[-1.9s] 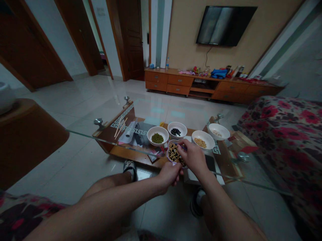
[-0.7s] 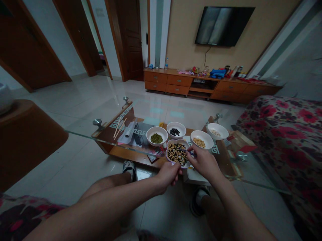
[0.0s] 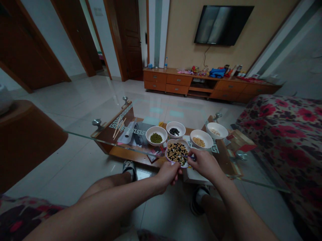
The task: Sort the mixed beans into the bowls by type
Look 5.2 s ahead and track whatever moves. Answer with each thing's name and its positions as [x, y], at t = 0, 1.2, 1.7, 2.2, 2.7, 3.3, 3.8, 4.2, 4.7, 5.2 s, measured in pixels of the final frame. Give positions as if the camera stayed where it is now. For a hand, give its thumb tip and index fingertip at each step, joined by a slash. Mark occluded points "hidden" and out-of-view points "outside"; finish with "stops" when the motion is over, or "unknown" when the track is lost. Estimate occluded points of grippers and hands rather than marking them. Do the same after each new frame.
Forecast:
small metal spoon with purple handle: [189, 157] [188, 157] [183, 153] [174, 145] [163, 141] [168, 141] [181, 152] [180, 157] stops
right hand: [189, 158]/[189, 157] [188, 157]/[189, 157] [184, 155]/[184, 154] [173, 146]/[172, 144] [163, 142]/[162, 141] [169, 143]/[168, 142] [181, 153]/[180, 152] [180, 157]/[180, 156] stops

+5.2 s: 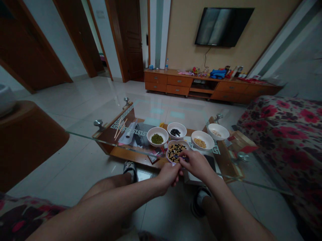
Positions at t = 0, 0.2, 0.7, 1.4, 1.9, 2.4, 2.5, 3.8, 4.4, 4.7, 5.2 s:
small metal spoon with purple handle: [181, 157] [182, 156] [204, 143] [204, 143] [188, 151] [183, 156] [183, 156] [181, 155] [176, 148] [169, 142] [174, 143]
right hand: [180, 158]/[180, 157] [183, 157]/[181, 155] [203, 143]/[204, 143] [203, 144]/[205, 144] [189, 152]/[189, 151] [184, 158]/[182, 157] [183, 158]/[181, 157] [182, 157]/[180, 156] [176, 148]/[173, 145] [171, 144]/[170, 142] [174, 144]/[173, 142]

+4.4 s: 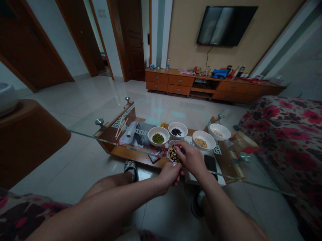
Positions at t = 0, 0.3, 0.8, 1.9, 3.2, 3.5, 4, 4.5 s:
small metal spoon with purple handle: [177, 147] [170, 141] [175, 142] [189, 155] [187, 153] [187, 153] [187, 153] [183, 150]
right hand: [177, 148]/[174, 144] [172, 143]/[171, 142] [175, 143]/[174, 141] [190, 156]/[189, 156] [187, 153]/[186, 153] [187, 153]/[186, 153] [187, 153]/[186, 153] [183, 151]/[181, 149]

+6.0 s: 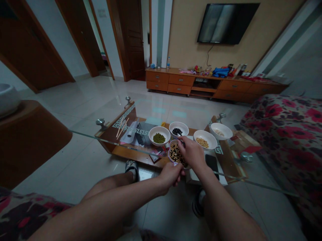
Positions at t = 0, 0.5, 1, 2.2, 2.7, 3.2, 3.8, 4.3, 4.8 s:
small metal spoon with purple handle: [179, 140] [191, 146] [190, 155] [192, 158] [192, 158] [192, 158] [191, 159] [191, 159] [190, 156]
right hand: [180, 141]/[178, 140] [192, 148]/[191, 147] [191, 154]/[191, 154] [192, 158]/[193, 159] [192, 158]/[193, 159] [192, 159]/[193, 160] [192, 159]/[193, 160] [193, 160]/[193, 160] [191, 155]/[190, 155]

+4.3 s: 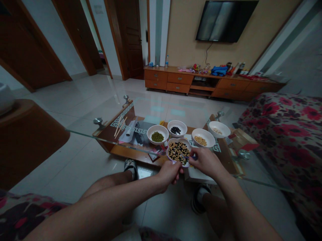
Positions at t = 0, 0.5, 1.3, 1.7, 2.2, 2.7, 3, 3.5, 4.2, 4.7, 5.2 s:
small metal spoon with purple handle: [190, 157] [189, 154] [161, 139] [163, 139] [181, 144] [188, 151] [188, 153] [188, 154] [188, 154] [186, 151] [177, 144]
right hand: [191, 158]/[191, 158] [189, 153]/[189, 153] [162, 140]/[161, 140] [163, 139]/[162, 139] [180, 144]/[179, 143] [188, 151]/[187, 151] [188, 153]/[189, 153] [188, 155]/[189, 155] [187, 154]/[188, 156] [186, 152]/[186, 153] [177, 144]/[177, 144]

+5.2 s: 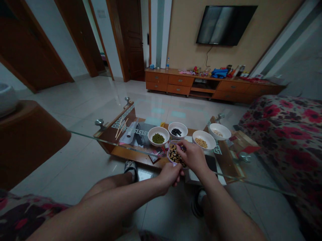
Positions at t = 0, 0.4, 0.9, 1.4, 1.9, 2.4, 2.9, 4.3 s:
small metal spoon with purple handle: [178, 146] [169, 141] [180, 144] [187, 151] [188, 151] [188, 150] [186, 152] [182, 149]
right hand: [178, 146]/[177, 145] [171, 142]/[172, 141] [179, 144]/[179, 144] [186, 150]/[187, 151] [187, 151]/[187, 151] [188, 151]/[188, 151] [186, 152]/[186, 152] [182, 148]/[180, 147]

